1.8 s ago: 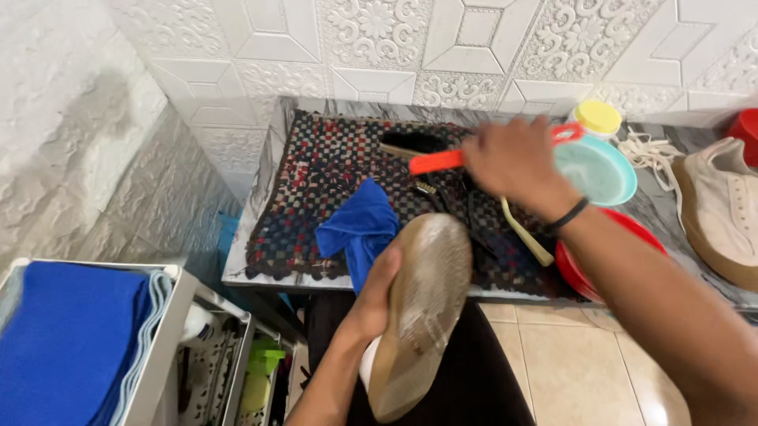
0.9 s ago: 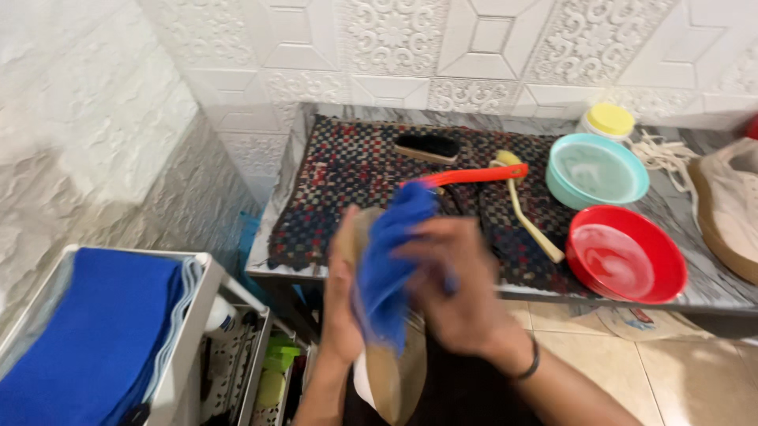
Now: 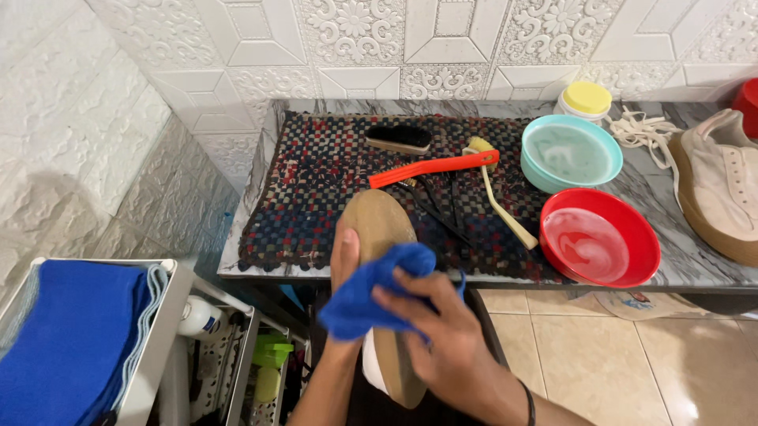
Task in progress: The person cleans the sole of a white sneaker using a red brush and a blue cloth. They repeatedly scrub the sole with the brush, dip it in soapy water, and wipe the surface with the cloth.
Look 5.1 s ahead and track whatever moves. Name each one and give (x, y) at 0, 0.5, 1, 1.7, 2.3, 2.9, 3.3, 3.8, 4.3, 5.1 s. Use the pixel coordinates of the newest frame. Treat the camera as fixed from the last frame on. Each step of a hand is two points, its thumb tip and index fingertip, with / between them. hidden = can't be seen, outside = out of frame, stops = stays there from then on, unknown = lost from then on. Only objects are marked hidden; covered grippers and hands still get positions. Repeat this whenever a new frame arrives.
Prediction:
white sneaker with tan sole: (385, 290) (379, 320) (353, 311) (334, 328) (334, 274) (346, 260) (343, 260) (380, 247) (397, 248) (400, 246)
red long-handled brush: (434, 166) (434, 166) (434, 166) (434, 166) (434, 166) (434, 166) (432, 163) (610, 158) (619, 165) (629, 245)
blue cloth: (377, 292) (400, 261) (381, 284) (362, 197) (293, 219) stops
left hand: (348, 238)/(367, 220) (355, 258)/(381, 225) (307, 269)/(336, 228) (260, 291)/(309, 251) (271, 217)/(300, 199) (291, 200)/(315, 189) (289, 203)/(318, 192) (333, 182)/(381, 173) (353, 181)/(392, 174) (354, 183)/(381, 168)
right hand: (413, 322)/(382, 298) (407, 274)/(396, 239) (420, 304)/(380, 281) (367, 208)/(368, 176) (459, 239)/(450, 222) (436, 195)/(433, 174) (435, 178)/(442, 169) (618, 180)/(625, 166) (621, 187)/(627, 170) (646, 275)/(645, 250)

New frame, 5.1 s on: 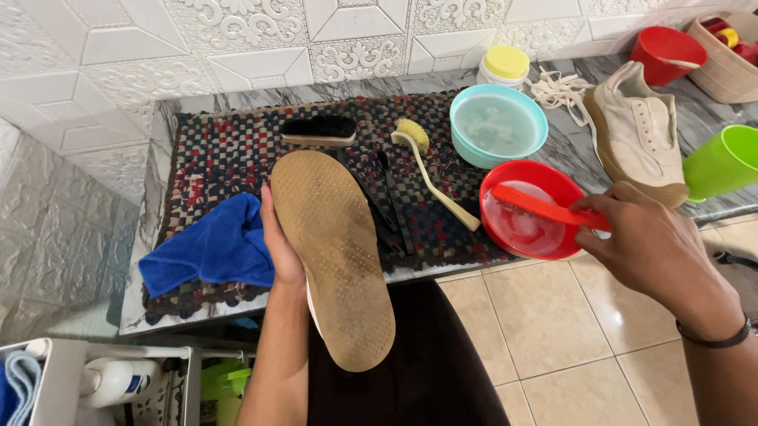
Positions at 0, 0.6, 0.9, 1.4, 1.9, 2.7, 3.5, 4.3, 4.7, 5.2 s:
white sneaker with tan sole: (335, 258) (336, 259) (336, 259) (336, 258) (341, 267) (347, 267) (349, 269) (350, 268) (350, 276) (351, 270)
red long-handled brush: (565, 215) (559, 218) (557, 217) (525, 182) (359, 116) (324, 110) (318, 96) (321, 97) (309, 134) (321, 98)
left hand: (266, 197)/(298, 172) (268, 194)/(314, 175) (267, 197)/(303, 180) (270, 191)/(343, 180) (291, 191)/(346, 180) (307, 192)/(353, 183) (311, 192)/(359, 194) (308, 191)/(361, 189) (309, 194)/(345, 179) (311, 193)/(353, 186)
right hand: (584, 242)/(579, 216) (581, 245)/(583, 222) (583, 244)/(584, 221) (561, 204)/(546, 169) (364, 137)/(393, 139) (335, 128)/(360, 127) (321, 105)/(360, 112) (321, 114)/(354, 113) (310, 154)/(341, 149) (324, 114)/(361, 120)

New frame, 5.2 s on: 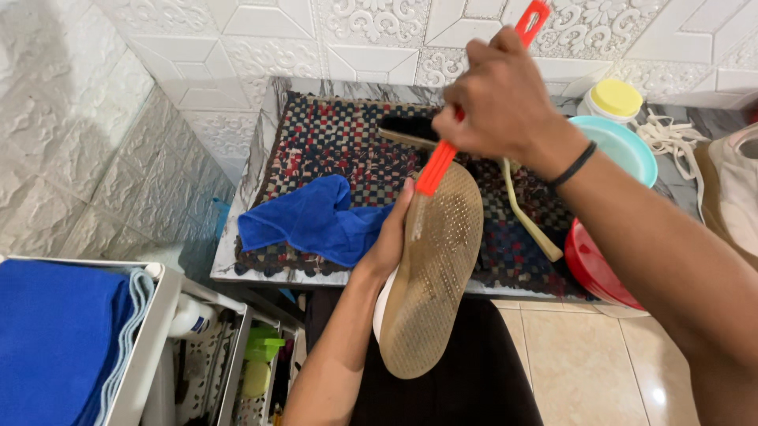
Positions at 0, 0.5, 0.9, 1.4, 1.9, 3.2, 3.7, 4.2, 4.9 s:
red long-handled brush: (477, 101) (471, 115) (466, 134) (459, 139) (449, 192) (505, 132) (476, 163) (468, 164) (517, 139)
left hand: (412, 188)/(449, 190) (411, 186)/(451, 189) (410, 188)/(447, 184) (413, 186)/(451, 181) (410, 190)/(438, 180) (415, 180)/(456, 192) (422, 176)/(459, 192) (408, 186)/(446, 182) (409, 184)/(452, 194)
right hand: (450, 116)/(484, 128) (445, 130)/(476, 139) (443, 151)/(465, 157) (432, 159)/(452, 163) (410, 211)/(433, 211) (475, 144)/(495, 152) (446, 179)/(464, 182) (438, 176)/(463, 183) (487, 147)/(505, 153)

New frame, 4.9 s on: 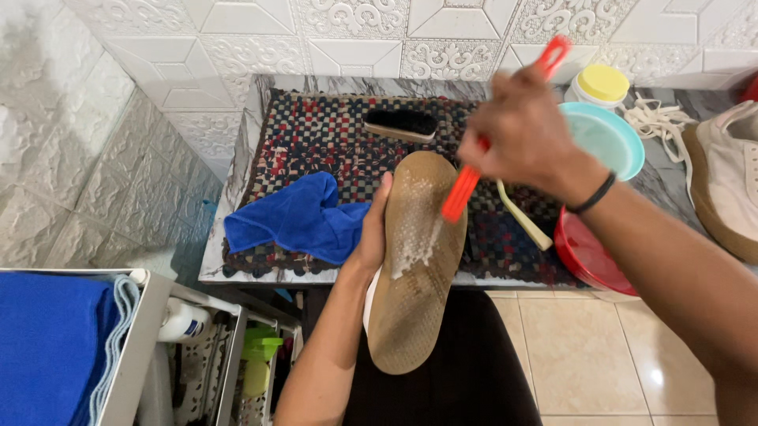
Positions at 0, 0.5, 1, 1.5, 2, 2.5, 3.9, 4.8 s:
red long-handled brush: (500, 130) (480, 189) (498, 168) (526, 116) (497, 154) (478, 153) (491, 156) (493, 171)
right hand: (470, 140)/(488, 144) (447, 204)/(469, 209) (465, 178)/(482, 178) (491, 124)/(516, 135) (480, 159)/(492, 175) (447, 166)/(475, 176) (471, 161)/(483, 172) (459, 182)/(477, 184)

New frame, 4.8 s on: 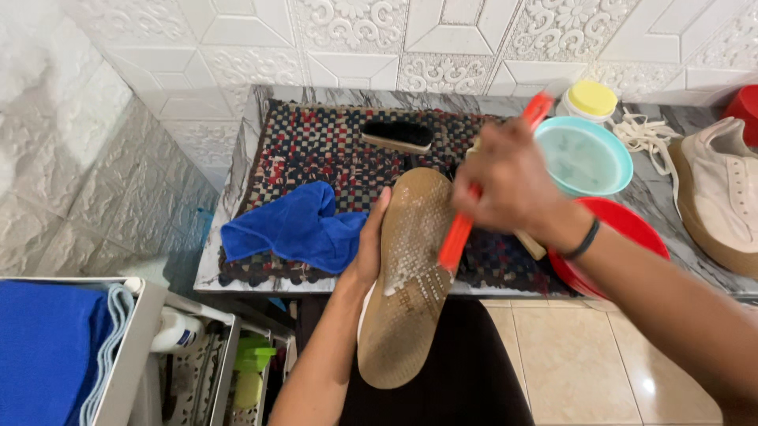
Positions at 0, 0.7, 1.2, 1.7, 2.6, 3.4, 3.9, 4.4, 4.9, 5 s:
white sneaker with tan sole: (407, 277) (409, 276) (408, 276) (413, 276) (391, 292) (305, 339) (401, 347) (386, 304) (351, 300) (348, 309)
red long-handled brush: (488, 181) (500, 174) (480, 183) (499, 137) (471, 107) (420, 186) stops
blue cloth: (294, 227) (294, 227) (294, 227) (294, 227) (294, 227) (358, 250) (417, 238) (385, 344) (364, 332) (378, 335)
left hand: (398, 191)/(437, 196) (384, 187)/(427, 190) (386, 194)/(437, 196) (395, 196)/(438, 201) (347, 209)/(392, 201) (210, 297)/(265, 256) (357, 275)/(404, 242) (340, 270)/(367, 231) (300, 265)/(327, 239) (292, 266)/(327, 237)
right hand: (455, 191)/(473, 193) (477, 178)/(491, 183) (449, 181)/(470, 201) (474, 144)/(488, 160) (434, 108)/(444, 119) (369, 258)/(375, 235) (425, 245)/(426, 225) (376, 360)/(402, 350) (354, 364)/(375, 361) (375, 350)/(373, 312)

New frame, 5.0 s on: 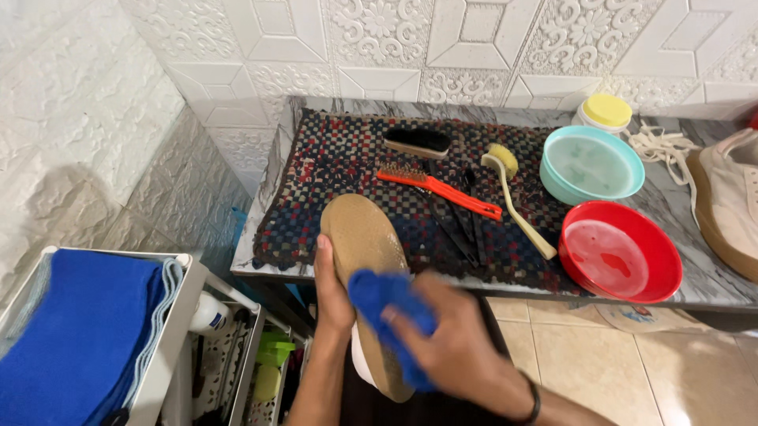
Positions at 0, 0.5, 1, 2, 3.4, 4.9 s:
white sneaker with tan sole: (367, 290) (376, 324) (334, 287) (321, 306) (367, 261) (378, 257)
red long-handled brush: (441, 188) (441, 188) (441, 188) (441, 188) (440, 187) (451, 167)
blue cloth: (393, 314) (417, 223) (374, 296) (391, 191) (313, 203) (313, 203)
small black brush: (457, 221) (457, 221) (457, 221) hidden hidden (633, 175)
left hand: (321, 246)/(351, 226) (307, 288)/(354, 263) (277, 258)/(328, 230) (240, 260)/(274, 232) (316, 200)/(346, 185) (330, 193)/(364, 181)
right hand: (390, 320)/(389, 288) (431, 216)/(431, 206) (371, 337)/(382, 304) (382, 194)/(387, 180) (447, 227)/(451, 212) (656, 202)/(647, 186)

